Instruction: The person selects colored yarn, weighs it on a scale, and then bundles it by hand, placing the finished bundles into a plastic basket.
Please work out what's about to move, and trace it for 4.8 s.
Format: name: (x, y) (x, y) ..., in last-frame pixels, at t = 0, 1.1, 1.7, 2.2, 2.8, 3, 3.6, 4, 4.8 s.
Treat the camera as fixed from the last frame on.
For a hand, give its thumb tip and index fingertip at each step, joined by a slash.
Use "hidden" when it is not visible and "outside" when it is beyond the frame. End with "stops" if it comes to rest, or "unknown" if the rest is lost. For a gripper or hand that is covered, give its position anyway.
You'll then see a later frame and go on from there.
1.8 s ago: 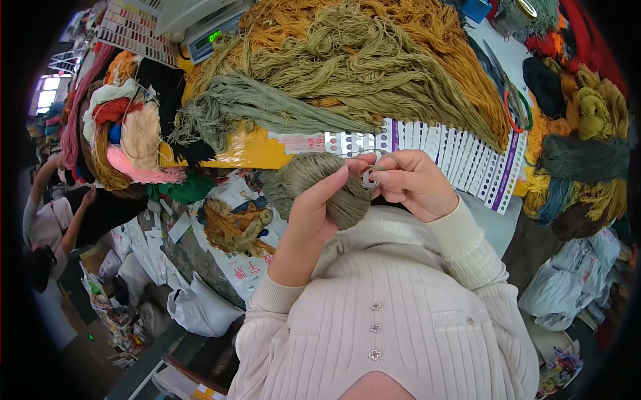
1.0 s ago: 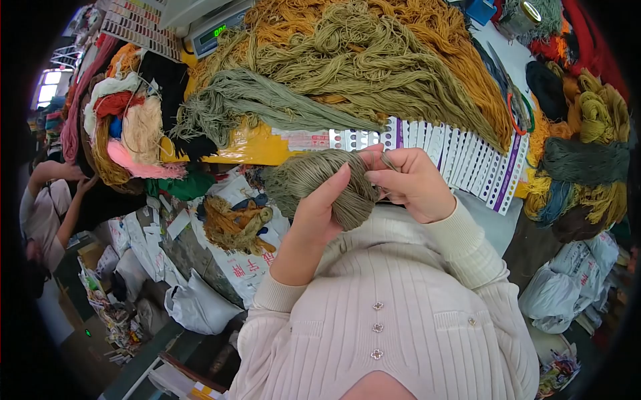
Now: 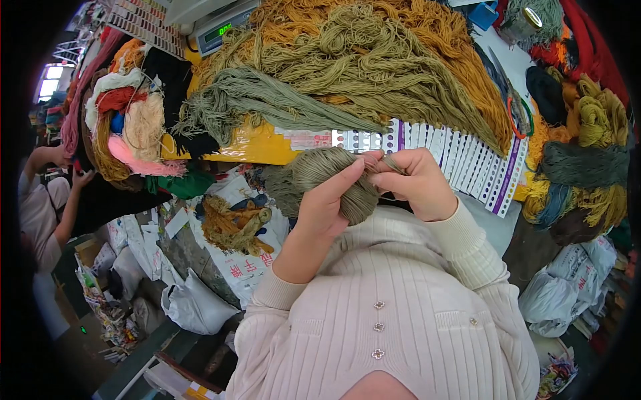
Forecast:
left hand: (353, 161)/(376, 156) (346, 166)/(377, 159) (354, 164)/(369, 157) (339, 163)/(369, 151) (348, 166)/(367, 153) (345, 165)/(364, 153) (353, 165)/(368, 154) (344, 163)/(364, 158) (340, 159)/(374, 159)
right hand: (379, 180)/(373, 180) (380, 178)/(373, 182) (376, 178)/(369, 176) (379, 165)/(369, 169) (378, 171)/(372, 173) (376, 171)/(368, 173) (378, 173)/(374, 174) (383, 166)/(375, 163) (389, 184)/(377, 183)

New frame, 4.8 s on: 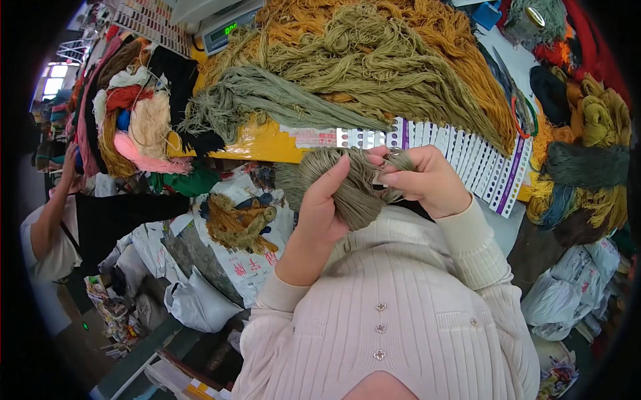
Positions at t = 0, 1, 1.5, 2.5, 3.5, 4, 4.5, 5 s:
large gray-green yarn skein: (333, 180) (319, 170) (230, 165) (238, 293) (224, 208) (225, 146) (249, 232) (194, 188)
thin bunch of gray-green yarn strands: (400, 161) (384, 147) (313, 170) outside outside stops
left hand: (343, 155)/(377, 155) (346, 160)/(364, 156) (252, 165)/(268, 184) (226, 311)/(225, 308) (236, 220)/(238, 225) (256, 113)/(261, 82) (307, 315)/(310, 287) (148, 193)/(152, 197)
right hand: (392, 180)/(380, 179) (374, 160)/(368, 162) (343, 173)/(339, 170) unknown

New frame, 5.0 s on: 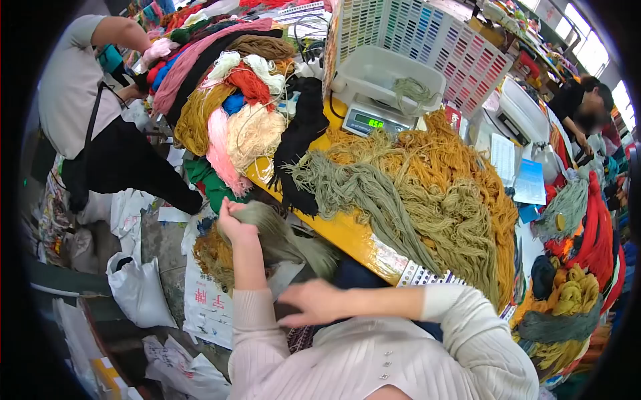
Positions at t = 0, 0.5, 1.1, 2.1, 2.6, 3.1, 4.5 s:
large gray-green yarn skein: (275, 232) (271, 223) (286, 264) (368, 265) (355, 259) (351, 250) (269, 298)
thin bunch of gray-green yarn strands: (412, 92) (412, 92) (345, 178) hidden hidden hidden (417, 84)
left hand: (223, 198)/(226, 205) (247, 204)/(252, 204) (261, 262)/(266, 274) (353, 247)/(395, 242) (377, 257)/(389, 247) (353, 242)/(359, 246) (235, 297)/(239, 297)
right hand: (288, 320)/(288, 303) (335, 228)/(336, 223) (334, 298)/(335, 297) (388, 263)/(384, 263) (397, 254)/(392, 254) (397, 244)/(396, 247) (438, 8)/(437, 9)

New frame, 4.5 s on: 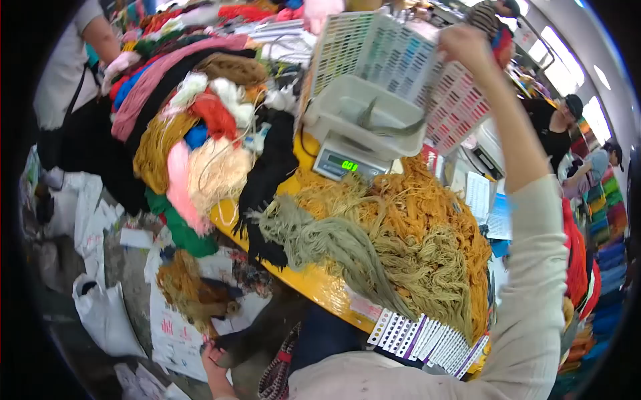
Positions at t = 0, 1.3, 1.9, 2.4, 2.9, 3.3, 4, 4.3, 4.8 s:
large gray-green yarn skein: (240, 343) (316, 314) (302, 308) (282, 327) (290, 343) (307, 336) (326, 332) (318, 326) (263, 298)
thin bunch of gray-green yarn strands: (401, 128) (383, 131) (383, 131) (381, 131) (323, 277) (333, 291) (351, 315) (355, 313) (412, 292)
left hand: (206, 343)/(210, 342) (334, 305)/(337, 306) (326, 301)/(330, 301) (282, 327)/(289, 335) (262, 318)/(273, 334) (281, 311)/(312, 302) (319, 318)/(349, 301) (340, 317)/(354, 299) (203, 291)/(204, 299)
right hand: (440, 47)/(437, 47) (365, 300)/(361, 297) (362, 297)/(359, 293) (377, 171)/(377, 167) (329, 290)/(327, 289) (344, 315)/(341, 310) (363, 313)/(356, 313) (354, 318)/(346, 318) (447, 260)/(450, 261)

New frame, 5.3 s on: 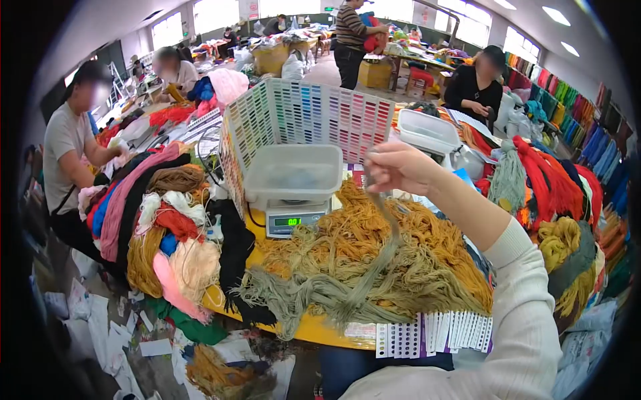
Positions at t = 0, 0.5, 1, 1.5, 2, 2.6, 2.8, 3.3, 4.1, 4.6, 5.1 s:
large gray-green yarn skein: (273, 382) outside (272, 373) (274, 372) (291, 367) (288, 341) (291, 333) (290, 336) (279, 339) (293, 344) (297, 346)
thin bunch of gray-green yarn strands: (386, 250) (321, 155) (278, 159) (298, 190) (296, 192) (296, 190) (296, 190) (296, 190) (265, 291) (288, 300) (300, 300)
left hand: (233, 395)/(236, 395) outside (259, 394)/(263, 394) (271, 384)/(278, 384) (291, 377)/(298, 380) (299, 327)/(307, 324) (298, 317)/(310, 308) (299, 322)/(310, 313) (297, 325)/(299, 318) (314, 328)/(315, 321) (320, 329)/(319, 323)
right hand: (377, 148)/(379, 155) (326, 61)/(325, 66) (303, 75)/(299, 82) (319, 205)/(319, 203) (273, 225)/(281, 207) (317, 268)/(315, 266) (323, 302)/(321, 302) (316, 306)/(311, 304) (308, 325)/(293, 319) (328, 332)/(309, 323) (331, 329)/(327, 333)

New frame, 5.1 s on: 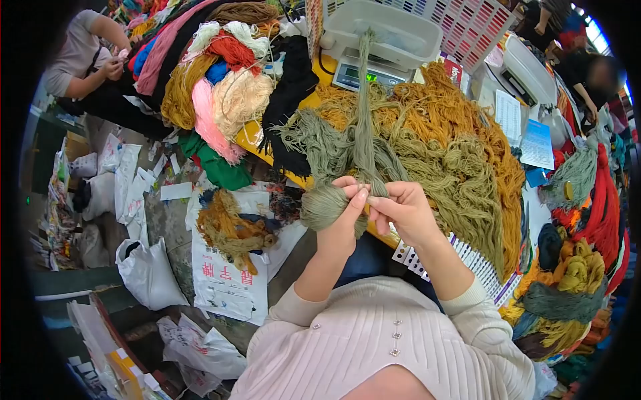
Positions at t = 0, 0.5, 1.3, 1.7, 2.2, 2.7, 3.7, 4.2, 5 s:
large gray-green yarn skein: (325, 207) (325, 207) (346, 255) (397, 255) (383, 241) (394, 237) (343, 244) (267, 235) (223, 291)
thin bunch of gray-green yarn strands: (365, 135) (370, 135) (402, 209) (460, 205) hidden hidden (400, 236) (408, 121) outside
left hand: (362, 194)/(363, 187) (355, 191)/(357, 185) (315, 215)/(317, 221) (359, 208)/(373, 231) (410, 218)/(433, 197) (415, 217)/(431, 205) (322, 213)/(337, 210) (198, 266)/(199, 269) (205, 285)/(208, 292)
right hand: (375, 200)/(369, 203) (388, 193)/(381, 193) (428, 209)/(426, 216) (431, 221)/(431, 217) (425, 230)/(422, 228) (439, 232)/(436, 231) (391, 206)/(388, 219) (490, 62)/(496, 70) outside

